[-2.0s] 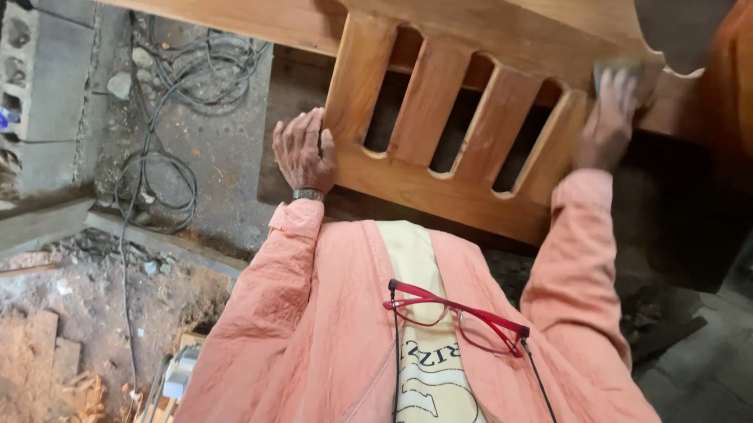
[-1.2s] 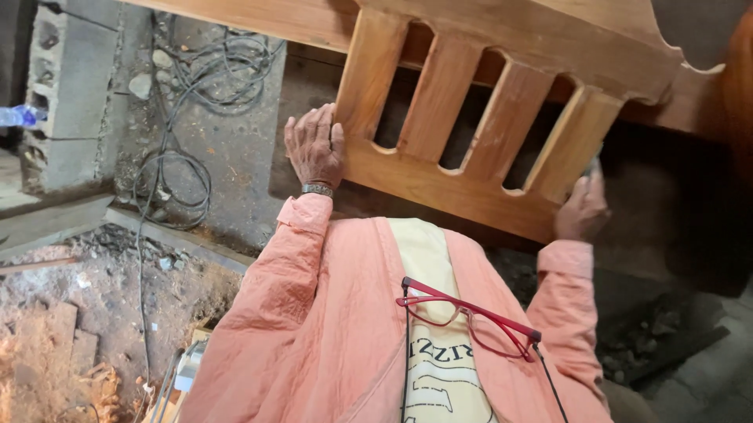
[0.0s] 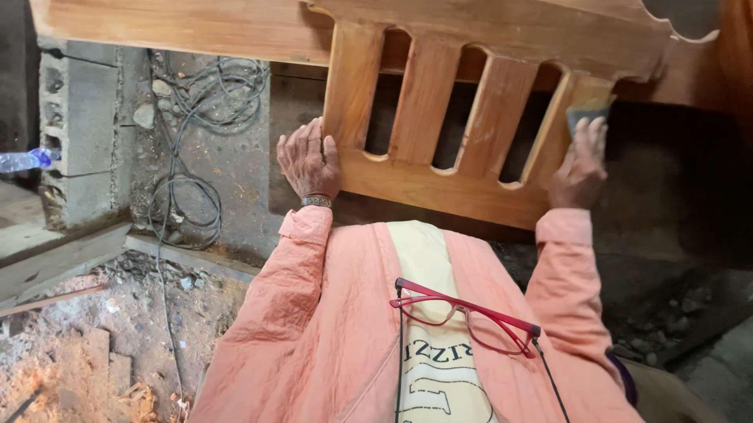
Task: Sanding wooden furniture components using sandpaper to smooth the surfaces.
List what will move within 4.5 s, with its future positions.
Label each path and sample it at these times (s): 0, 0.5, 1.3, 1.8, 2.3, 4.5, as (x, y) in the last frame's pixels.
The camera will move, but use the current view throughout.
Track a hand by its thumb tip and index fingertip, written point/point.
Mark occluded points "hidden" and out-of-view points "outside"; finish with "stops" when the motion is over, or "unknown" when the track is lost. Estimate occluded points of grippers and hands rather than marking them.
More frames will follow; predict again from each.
slatted wooden panel: (466, 94) (466, 93) (459, 92) (357, 70) (322, 78) outside
folded gray sandpaper: (587, 118) (564, 159) (592, 144) (509, 89) (472, 86) hidden
left hand: (329, 138)/(320, 120) (329, 138)/(319, 119) (366, 125)/(311, 83) (257, 115)/(232, 101) (209, 115)/(208, 129) (294, 124)/(249, 65)
right hand: (575, 142)/(582, 119) (557, 182)/(563, 159) (584, 152)/(579, 146) (508, 102)/(509, 89) (470, 92)/(466, 73) unknown

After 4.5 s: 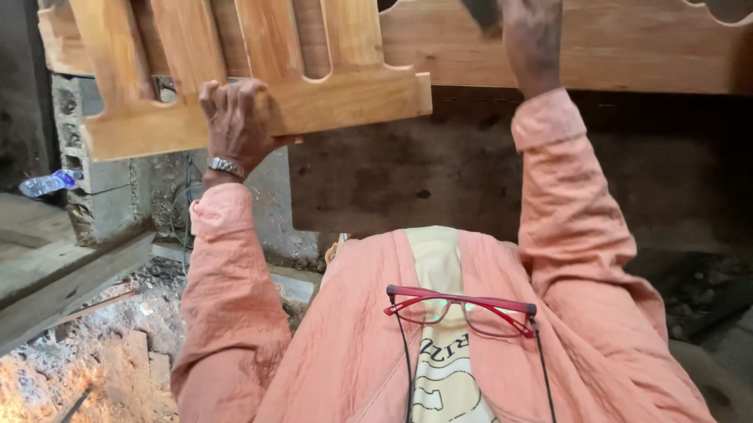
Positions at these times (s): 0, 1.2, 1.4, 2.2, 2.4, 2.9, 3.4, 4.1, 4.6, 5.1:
slatted wooden panel: (229, 29) (200, 20) (200, 20) (192, 12) (199, 8) outside outside stops
folded gray sandpaper: hidden (674, 139) outside outside (751, 109) outside outside outside outside outside
left hand: (309, 144)/(260, 91) (375, 142)/(331, 87) (376, 141)/(334, 88) (387, 140)/(345, 85) (383, 145)/(344, 87) (411, 104)/(391, 66) outside outside outside outside

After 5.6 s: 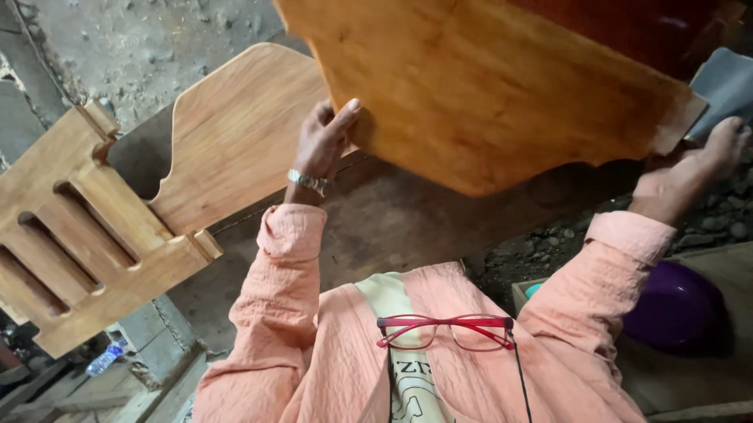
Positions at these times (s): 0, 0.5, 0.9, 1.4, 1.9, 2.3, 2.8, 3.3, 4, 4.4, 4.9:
folded gray sandpaper: (722, 89) (621, 155) (565, 161) (495, 168) (486, 176) (568, 182) (553, 148) (494, 139) (499, 153) (341, 235) (350, 254)
golden-brown scalloped wooden board: (482, 88) (410, 184) (384, 210) (379, 212) (379, 213) (384, 214) (398, 240) (380, 249) (370, 259) (368, 256) (363, 262)
left hand: (357, 104)/(353, 99) (335, 221)/(329, 202) (328, 256)/(322, 237) (330, 251)/(328, 243) (240, 223)/(235, 219) (237, 181)/(220, 175) (261, 260)/(249, 253) (257, 282)/(251, 277) (257, 275)/(245, 262) (254, 277)/(243, 266) (251, 278)/(242, 266)
right hand: (737, 121)/outside (629, 176)/(625, 171) (576, 178)/(572, 187) (491, 199)/(493, 178) (487, 205)/(484, 191) (577, 197)/(574, 202) (558, 159)/(556, 160) (501, 159)/(505, 146) (491, 175)/(494, 153) (360, 266)/(348, 248) (369, 267)/(353, 250)

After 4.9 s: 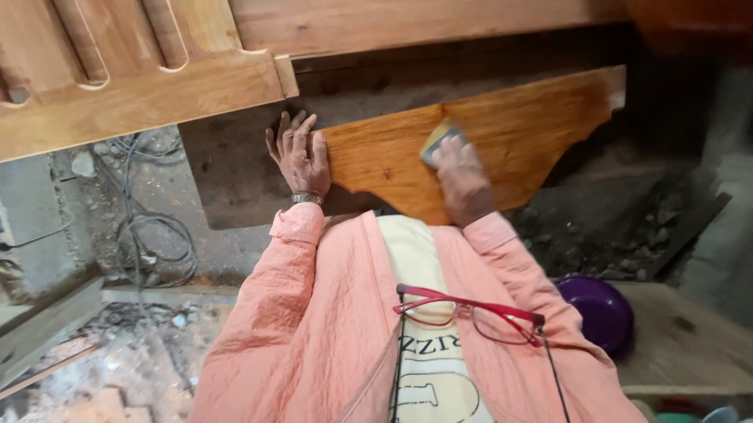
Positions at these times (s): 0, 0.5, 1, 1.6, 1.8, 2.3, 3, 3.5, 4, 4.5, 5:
folded gray sandpaper: (441, 143) (539, 102) (608, 100) (592, 98) (558, 85) (613, 75) (614, 89) (512, 136) (528, 128) (563, 131) (609, 82)
left hand: (321, 134)/(315, 116) (322, 133)/(317, 115) (318, 133)/(317, 117) (321, 134)/(312, 114) (318, 142)/(290, 121) (314, 154)/(289, 136) stops
right hand: (459, 162)/(451, 137) (536, 132)/(537, 106) (590, 114)/(596, 100) (566, 113)/(579, 94) (537, 101)/(555, 79) (559, 102)/(594, 71) (538, 121)/(577, 85) (537, 139)/(556, 113) (534, 136)/(544, 125) (587, 149)/(592, 117) (548, 108)/(580, 72)

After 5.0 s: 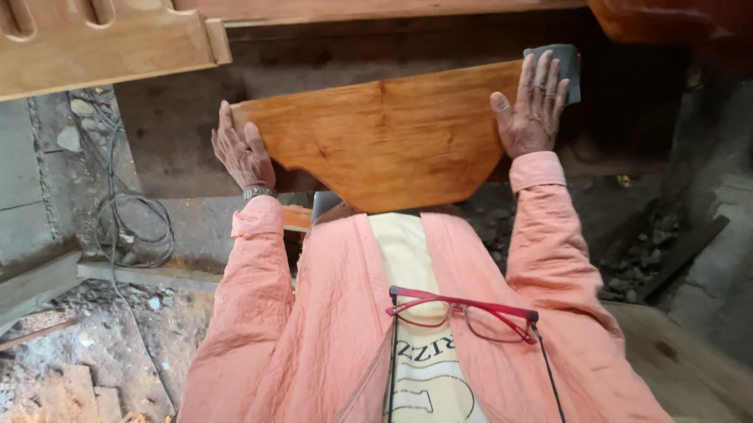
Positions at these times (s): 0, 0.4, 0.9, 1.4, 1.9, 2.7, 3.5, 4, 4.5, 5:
folded gray sandpaper: (554, 73) (477, 118) (555, 69) (481, 100) (531, 73) (421, 104) (302, 107) (421, 94) (295, 108) (265, 120)
golden-brown scalloped wooden board: (398, 137) (398, 140) (396, 138) (396, 140) (400, 137) (391, 142) (374, 143) stops
left hand: (248, 129)/(225, 108) (248, 130)/(225, 108) (248, 130)/(224, 109) (249, 129)/(223, 107) (248, 128)/(223, 107) (252, 156)/(225, 121) (253, 162)/(226, 126) (254, 162)/(226, 128) (247, 161)/(228, 129) (248, 164)/(228, 130)
right hand: (494, 98)/(528, 62) (459, 145)/(478, 104) (500, 93)/(536, 55) (453, 128)/(475, 88) (483, 91)/(522, 59) (384, 120)/(410, 86) (284, 140)/(296, 100) (385, 105)/(418, 84) (282, 143)/(294, 104) (252, 163)/(265, 116)

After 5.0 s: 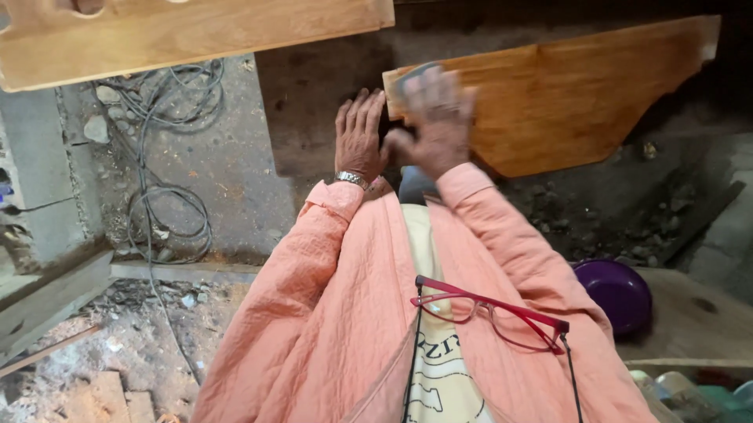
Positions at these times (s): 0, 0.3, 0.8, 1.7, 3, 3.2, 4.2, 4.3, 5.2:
folded gray sandpaper: (419, 85) (461, 107) (426, 113) (585, 71) (601, 69) (497, 57) (496, 99) (582, 90) (569, 111)
right hand: (395, 132)/(417, 81) (444, 145)/(457, 102) (415, 152)/(421, 113) (559, 96)/(592, 71) (574, 84)/(588, 61) (487, 88)/(488, 61) (495, 122)/(489, 100) (576, 109)/(584, 85) (538, 124)/(546, 98)

